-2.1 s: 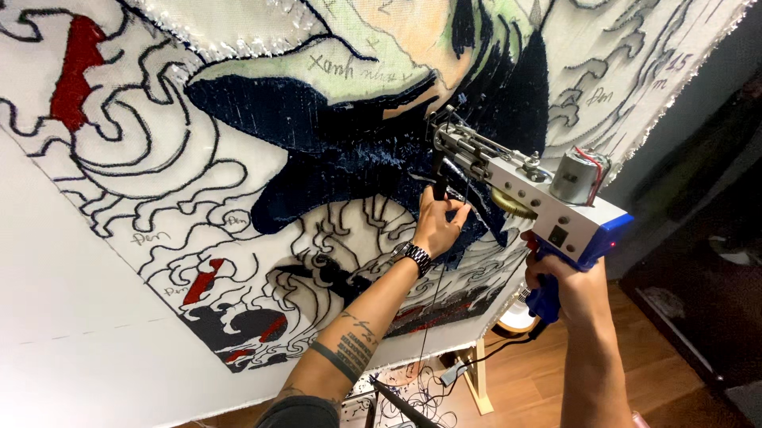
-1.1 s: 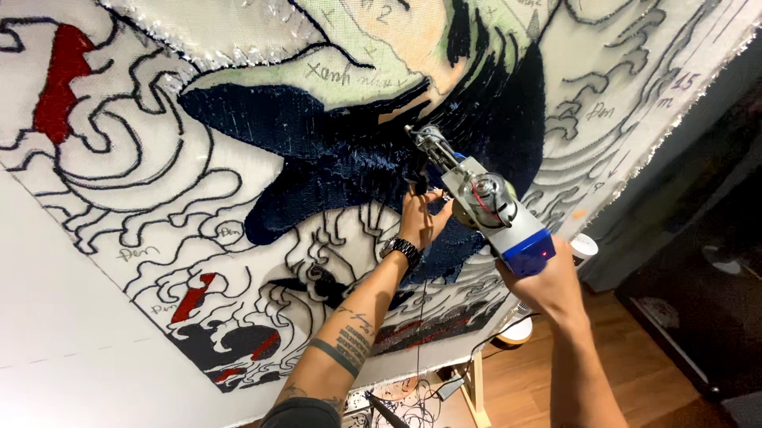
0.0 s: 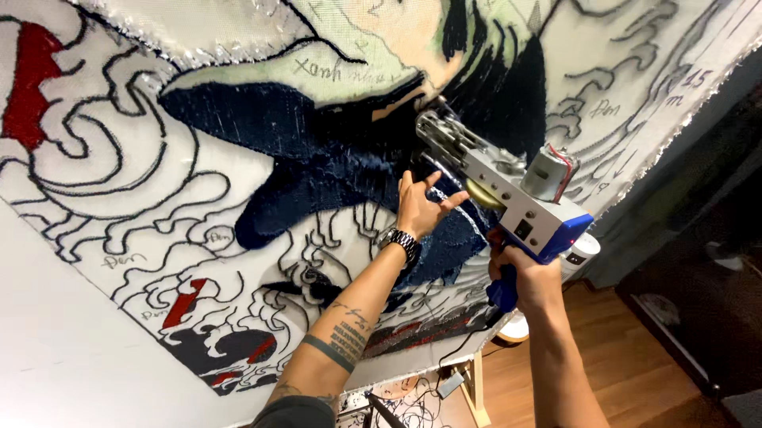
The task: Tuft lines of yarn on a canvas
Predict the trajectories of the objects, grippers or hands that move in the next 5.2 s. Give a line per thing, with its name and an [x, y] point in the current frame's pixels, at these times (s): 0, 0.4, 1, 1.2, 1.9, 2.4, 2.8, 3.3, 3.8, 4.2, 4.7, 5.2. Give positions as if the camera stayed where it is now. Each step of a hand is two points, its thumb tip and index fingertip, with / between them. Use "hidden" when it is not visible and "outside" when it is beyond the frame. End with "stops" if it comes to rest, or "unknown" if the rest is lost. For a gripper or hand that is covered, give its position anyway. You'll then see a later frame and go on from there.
blue and silver tufting gun: [506, 194] [513, 190] [553, 222] [581, 225] [545, 223] [532, 217] [518, 219] [504, 203] [503, 197] [509, 193] [525, 196] [583, 226]
left hand: [468, 200]/[438, 175] [467, 182]/[441, 167] [481, 200]/[475, 200] [495, 197]/[488, 195] [470, 223]/[464, 224] [470, 219]/[464, 220] [468, 214]/[460, 211] [463, 208]/[444, 193] [465, 203]/[441, 177] [470, 193]/[446, 168] [468, 183]/[464, 175] [500, 203]/[496, 202]
right hand: [493, 251]/[499, 243] [495, 244]/[503, 245] [546, 297]/[553, 270] [572, 307]/[570, 273] [534, 295]/[534, 267] [520, 293]/[528, 272] [508, 283]/[515, 276] [489, 263]/[496, 264] [491, 255]/[493, 248] [492, 250]/[501, 260] [505, 259]/[508, 240] [573, 307]/[581, 260]

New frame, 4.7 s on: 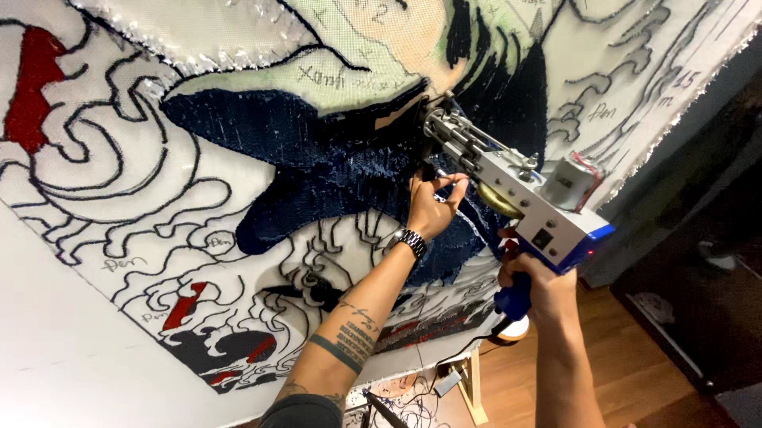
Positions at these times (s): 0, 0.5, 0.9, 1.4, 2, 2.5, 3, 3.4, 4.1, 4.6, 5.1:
blue and silver tufting gun: [524, 200] [580, 230] [563, 224] [549, 219] [519, 208] [508, 207] [494, 210] [499, 210] [506, 203] [512, 194] [541, 210]
left hand: [467, 186]/[463, 178] [499, 206]/[495, 205] [486, 217]/[483, 220] [480, 221]/[477, 221] [472, 205]/[469, 202] [459, 198]/[450, 191] [456, 197]/[450, 190] [453, 197]/[439, 188] [469, 200]/[443, 177] [469, 189]/[442, 167] [472, 195]/[466, 185]
right hand: [504, 263]/[507, 244] [572, 309]/[579, 263] [561, 300]/[564, 267] [539, 288]/[552, 263] [512, 273]/[517, 264] [495, 264]/[497, 261] [495, 260]/[511, 251] [482, 263]/[483, 254] [489, 258]/[491, 249] [490, 246]/[500, 245] [522, 267]/[524, 249]

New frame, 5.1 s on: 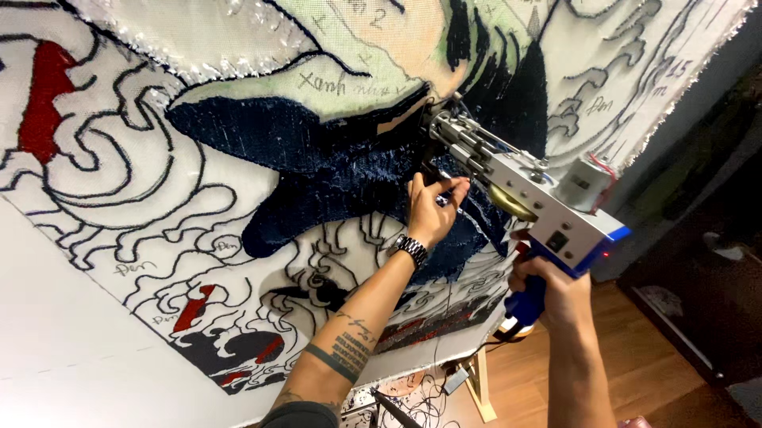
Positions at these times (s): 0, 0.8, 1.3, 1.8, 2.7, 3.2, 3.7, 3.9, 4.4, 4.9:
blue and silver tufting gun: [536, 204] [571, 229] [545, 215] [514, 200] [482, 206] [504, 200] [507, 196] [512, 191] [519, 184] [525, 178]
left hand: [469, 192]/[462, 182] [488, 221]/[481, 217] [474, 221]/[467, 219] [467, 208]/[455, 196] [445, 196]/[429, 186] [447, 196]/[428, 180] [454, 196]/[430, 176] [457, 192]/[431, 172] [465, 185]/[439, 164] [472, 181]/[444, 158]
right hand: [517, 261]/[518, 243] [557, 309]/[550, 272] [530, 282]/[533, 255] [510, 261]/[512, 244] [488, 254]/[496, 254] [484, 255]/[481, 247] [488, 258]/[481, 238] [489, 254]/[483, 236] [495, 247]/[489, 227] [503, 242]/[495, 221]

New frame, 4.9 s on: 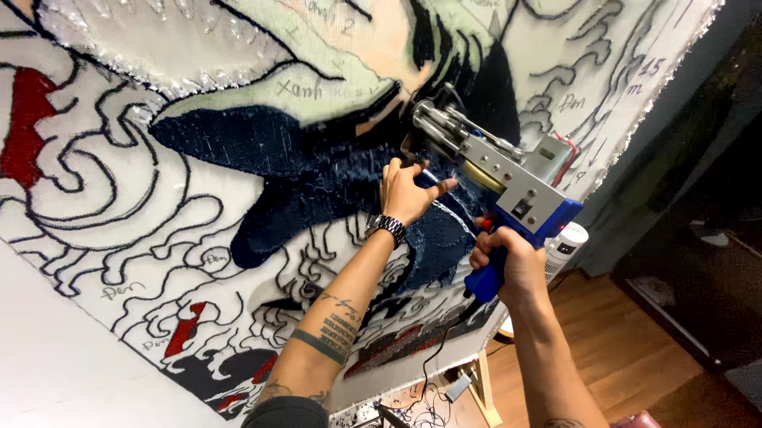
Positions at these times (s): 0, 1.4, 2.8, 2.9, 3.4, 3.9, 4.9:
blue and silver tufting gun: [505, 178] [540, 197] [572, 261] [570, 260] [576, 258] [579, 253] [531, 210]
left hand: [455, 185]/[427, 164] [468, 179]/[470, 168] [483, 230]/[477, 228] [480, 230]/[475, 229] [476, 234]/[471, 239] [477, 244]/[467, 241] [456, 221]/[442, 208]
right hand: [487, 242]/[479, 222] [527, 265]/[515, 249] [568, 334]/[577, 344] [569, 333]/[572, 351] [578, 337]/[546, 300] [578, 334]/[546, 302] [528, 284]/[512, 254]

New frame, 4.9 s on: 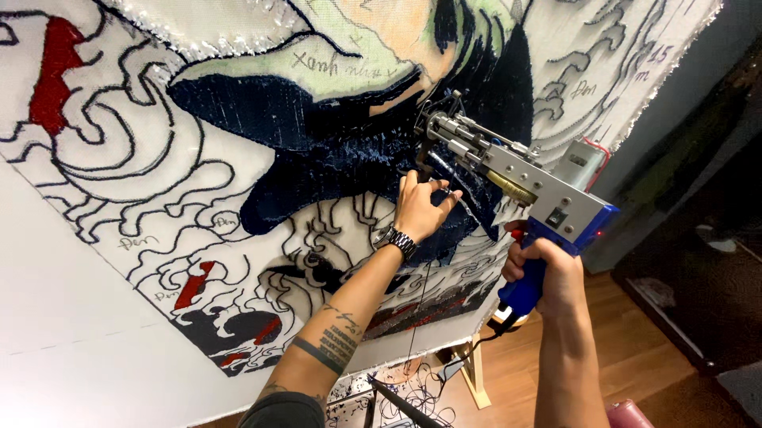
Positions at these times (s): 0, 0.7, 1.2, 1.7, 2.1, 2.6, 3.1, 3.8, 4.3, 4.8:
blue and silver tufting gun: [530, 188] [475, 183] [482, 180] [480, 187] [483, 181] [479, 181] [484, 177] [492, 172] [492, 164] [486, 171]
left hand: [458, 197]/[446, 185] [426, 171]/[418, 173] [414, 165]/[406, 169] [410, 156]/[399, 168] [418, 160]/[406, 164] [421, 166]/[408, 161] [423, 164]/[407, 158] [433, 163]/[414, 155] [435, 159]/[416, 150] [428, 160]/[412, 148]
right hand: [520, 255]/[508, 227] [482, 233]/[490, 213] [471, 230]/[469, 229] [456, 242]/[445, 219] [457, 237]/[450, 214] [460, 239]/[455, 220] [461, 236]/[453, 214] [472, 229]/[471, 217] [475, 226]/[467, 206] [465, 231]/[456, 208]

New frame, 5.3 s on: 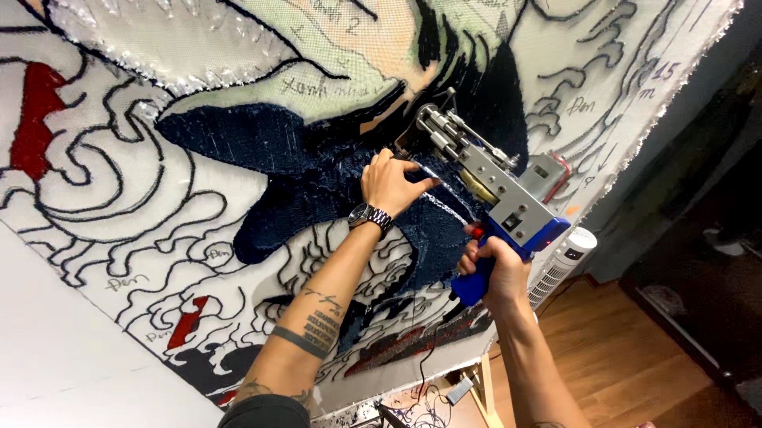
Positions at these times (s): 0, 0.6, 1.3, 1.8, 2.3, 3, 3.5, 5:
blue and silver tufting gun: [494, 190] [502, 178] [513, 175] [553, 211] [586, 238] [561, 266] [553, 264] [521, 207]
left hand: [436, 183]/[417, 169] [443, 178]/[421, 164] [458, 172]/[432, 157] [500, 183]/[492, 183] [511, 199]/[511, 194] [471, 245]/[468, 239] [469, 249]/[462, 241] [449, 206]/[432, 191]
right hand: [476, 255]/[465, 227] [483, 244]/[477, 222] [494, 239]/[489, 229] [542, 289]/[530, 249] [577, 315]/[554, 279] [568, 335]/[537, 303] [562, 333]/[532, 304] [519, 272]/[513, 248]

